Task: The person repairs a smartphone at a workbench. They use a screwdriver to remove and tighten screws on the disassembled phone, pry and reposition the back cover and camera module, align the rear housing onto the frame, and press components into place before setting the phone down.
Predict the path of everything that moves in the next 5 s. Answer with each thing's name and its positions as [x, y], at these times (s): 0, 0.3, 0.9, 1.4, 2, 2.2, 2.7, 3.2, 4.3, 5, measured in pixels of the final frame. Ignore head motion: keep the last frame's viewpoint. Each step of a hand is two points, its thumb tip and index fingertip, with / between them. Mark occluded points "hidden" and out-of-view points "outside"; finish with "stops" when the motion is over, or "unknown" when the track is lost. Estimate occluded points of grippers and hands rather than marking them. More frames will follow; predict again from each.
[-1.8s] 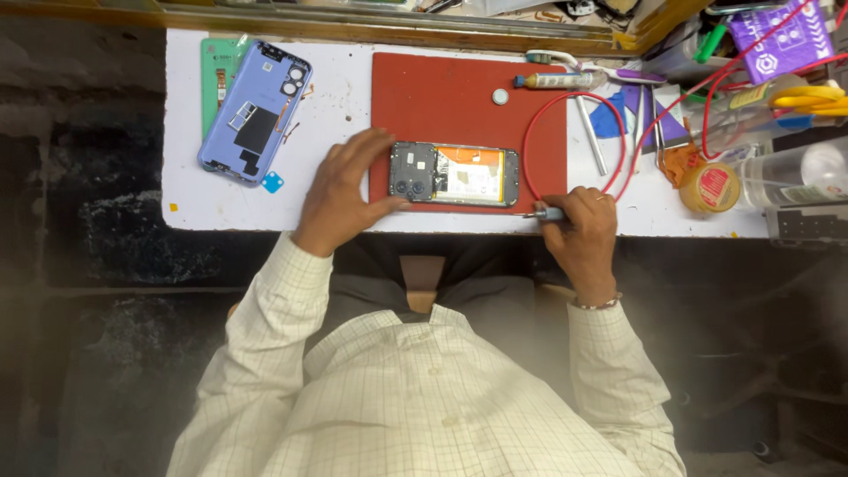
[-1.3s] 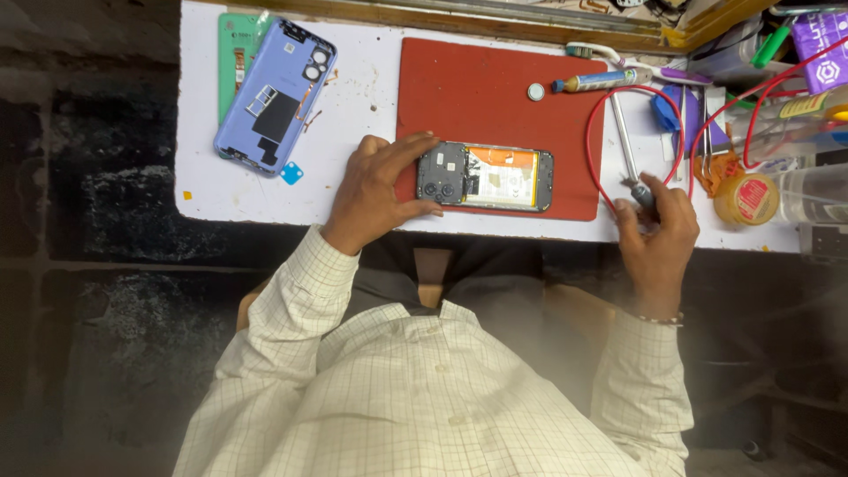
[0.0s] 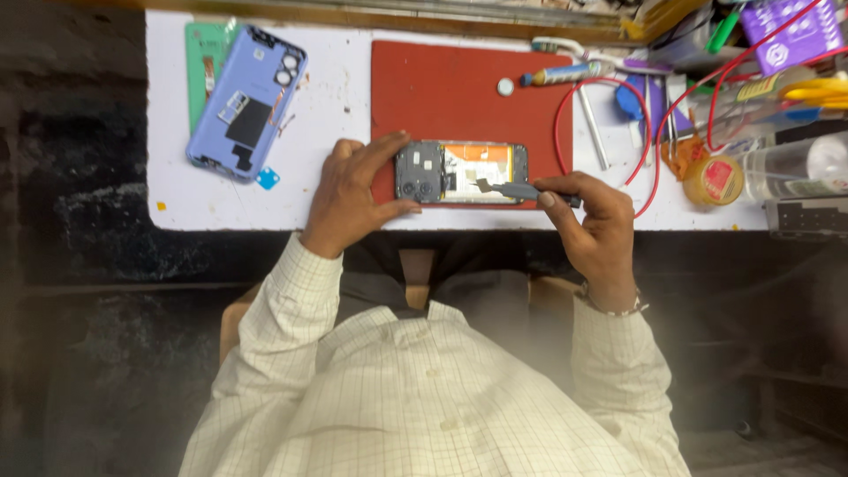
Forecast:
grey precision screwdriver: [527, 193] [500, 202] [474, 199] [425, 187] [416, 190] [418, 196] [426, 192] [442, 191] [489, 191] [485, 194]
left hand: [415, 214]/[405, 136] [415, 216]/[405, 140] [414, 218]/[401, 138] [413, 219]/[398, 138] [362, 173]/[412, 122] [365, 164]/[425, 123] [336, 164]/[373, 143] [383, 158]/[391, 142] [420, 162]/[414, 156] [415, 155]/[412, 148]
right hand: [543, 195]/[540, 185] [509, 202]/[508, 193] [485, 202]/[482, 192] [424, 194]/[418, 178] [418, 207]/[405, 177] [394, 210]/[412, 170] [416, 199]/[431, 184] [429, 205]/[434, 171] [491, 201]/[497, 176] [483, 204]/[490, 180]

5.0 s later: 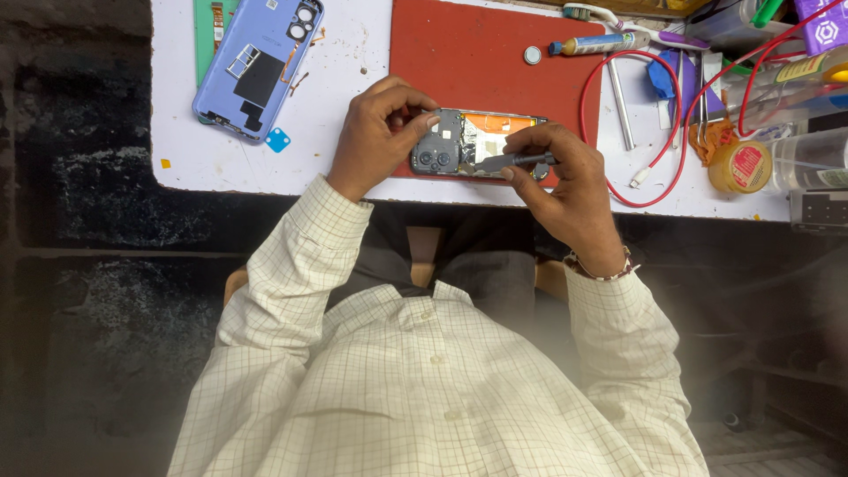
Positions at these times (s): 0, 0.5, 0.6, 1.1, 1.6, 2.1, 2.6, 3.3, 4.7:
grey precision screwdriver: [509, 162] [511, 154] [515, 141] [500, 110] [475, 94] [465, 98] [473, 92] [482, 102] [447, 82]
left hand: [436, 120]/[432, 113] [434, 125]/[437, 117] [426, 114]/[430, 105] [420, 117]/[424, 110] [413, 112]/[424, 104] [407, 114]/[418, 104] [404, 110]/[417, 94] [404, 109]/[415, 94] [394, 103]/[405, 79]
right hand: [506, 173]/[515, 147] [507, 165]/[519, 136] [513, 151]/[527, 119] [495, 114]/[505, 81] [452, 86]/[470, 65] [455, 111]/[445, 70] [454, 106]/[456, 65] [469, 115]/[464, 96] [442, 94]/[445, 60]

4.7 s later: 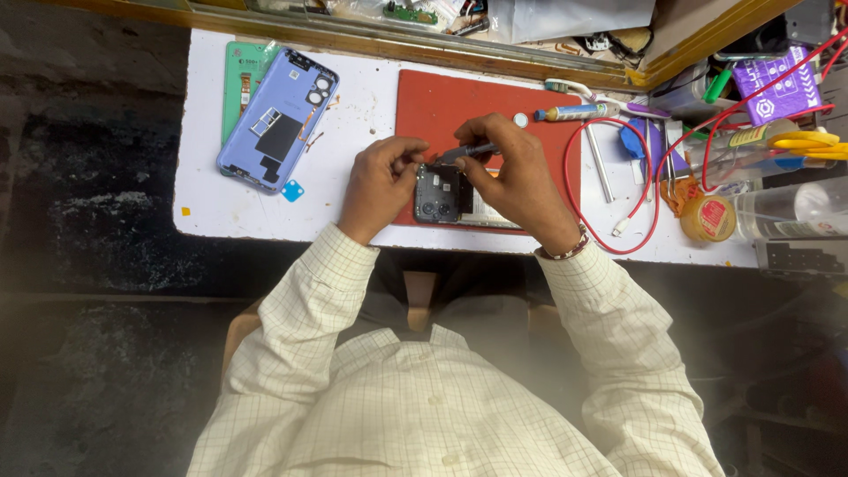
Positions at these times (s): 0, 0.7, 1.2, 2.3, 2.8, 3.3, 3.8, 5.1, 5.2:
grey precision screwdriver: [464, 152] [438, 144] [436, 139] [474, 141] [472, 172] [462, 169] [427, 167] [448, 174] [455, 165]
left hand: [412, 166]/[423, 146] [406, 166]/[421, 144] [405, 165]/[418, 134] [429, 164]/[424, 148] [421, 139]/[416, 136] [413, 138]/[410, 124] [393, 130]/[399, 114] [396, 136]/[405, 122] [398, 140]/[410, 127]
right hand: [458, 162]/[463, 135] [429, 143]/[432, 114] [426, 150]/[433, 118] [466, 153]/[472, 129] [463, 182]/[467, 153] [451, 179]/[454, 152] [428, 171]/[415, 152] [459, 181]/[443, 169] [463, 175]/[448, 162]

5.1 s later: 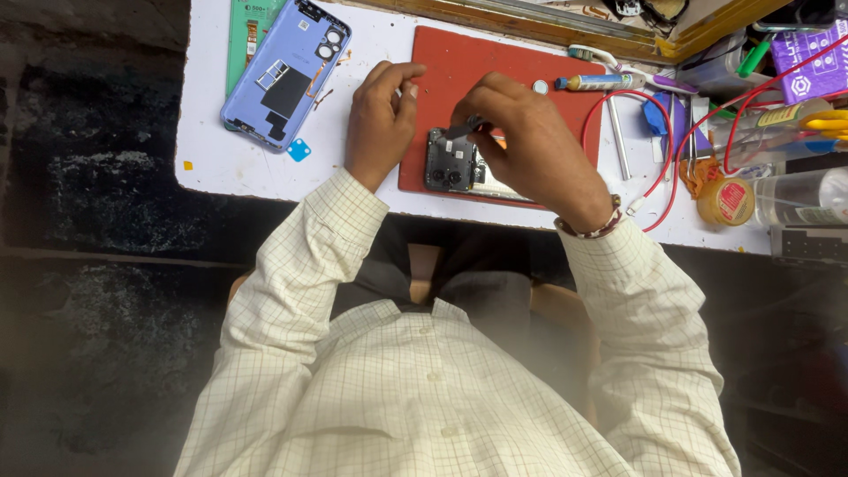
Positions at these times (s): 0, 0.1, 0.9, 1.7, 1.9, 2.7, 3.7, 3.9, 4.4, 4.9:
grey precision screwdriver: [466, 127] [474, 118] [523, 127] [526, 128] [526, 122] [490, 166] [483, 165] [475, 167] [463, 167] [450, 167]
left hand: [411, 90]/[421, 74] [413, 93]/[427, 80] [435, 101]/[432, 93] [436, 99]/[434, 88] [435, 101]/[438, 86] [442, 98]/[440, 89] [443, 99]/[439, 82] stops
right hand: [477, 136]/[462, 122] [482, 130]/[468, 114] [520, 135]/[530, 102] [520, 138]/[530, 106] [521, 128]/[532, 95] [488, 175]/[490, 139] [477, 178]/[475, 141] [466, 180]/[466, 147] [431, 187]/[430, 160] [434, 185]/[426, 149]

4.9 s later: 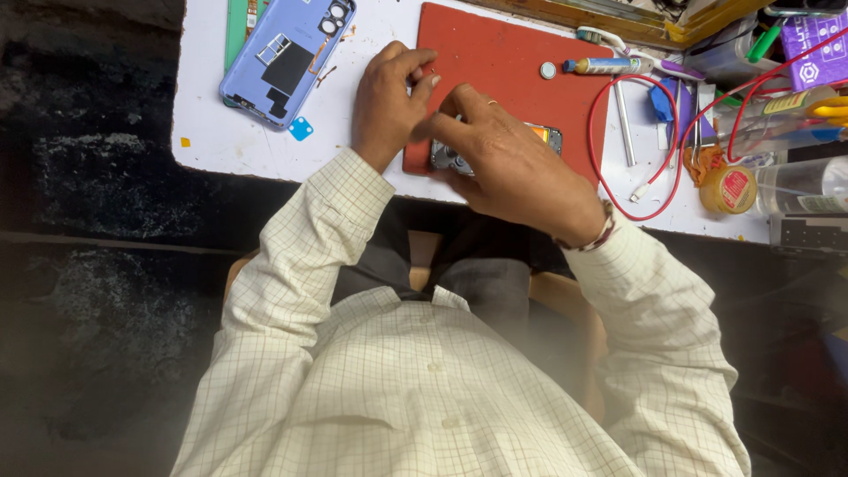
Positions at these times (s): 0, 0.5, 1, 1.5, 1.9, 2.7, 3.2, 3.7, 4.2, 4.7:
grey precision screwdriver: [448, 148] [442, 139] [465, 131] [517, 144] [519, 156] [496, 150] [491, 154] [526, 139] [515, 89] [481, 154]
left hand: [436, 80]/[432, 60] [429, 74]/[425, 51] [415, 63]/[420, 47] [416, 65]/[422, 60] [417, 64]/[423, 58] [414, 64]/[420, 57] [413, 65]/[419, 56] [429, 77]/[440, 70] [449, 83]/[448, 81] [438, 69]/[434, 63]
right hand: [431, 168]/[423, 129] [427, 161]/[425, 126] [461, 147]/[458, 124] [509, 153]/[519, 124] [512, 167]/[518, 141] [487, 159]/[490, 133] [472, 162]/[490, 138] [526, 153]/[529, 132] [502, 100]/[519, 79] [474, 163]/[487, 136]

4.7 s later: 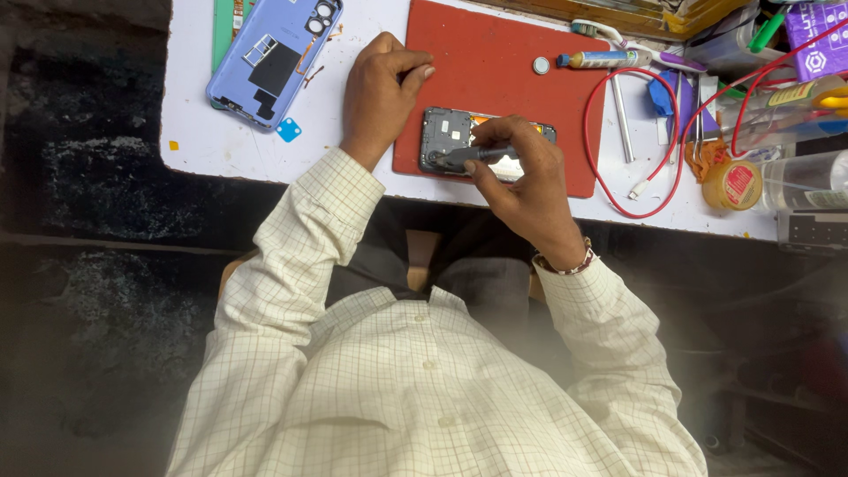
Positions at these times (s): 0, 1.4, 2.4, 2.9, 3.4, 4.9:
grey precision screwdriver: [474, 155] [535, 103] [569, 107] [559, 108] stops
black camera and motherboard cover: [445, 140] [445, 140] [445, 140] [445, 140] [443, 139] [510, 80]
light blue phone back housing: [274, 57] [274, 57] [274, 57] [274, 57] [274, 57] [284, 33]
left hand: [432, 68]/[428, 63] [438, 69]/[438, 62] [397, 34]/[400, 32] [424, 169]/[415, 82] [438, 172]/[435, 85] [310, 73]/outside
right hand: [470, 164]/[481, 136] [516, 93]/[541, 76] [542, 88]/[552, 87] [442, 131]/[468, 123] [466, 121]/[475, 129] [535, 62]/[548, 60]

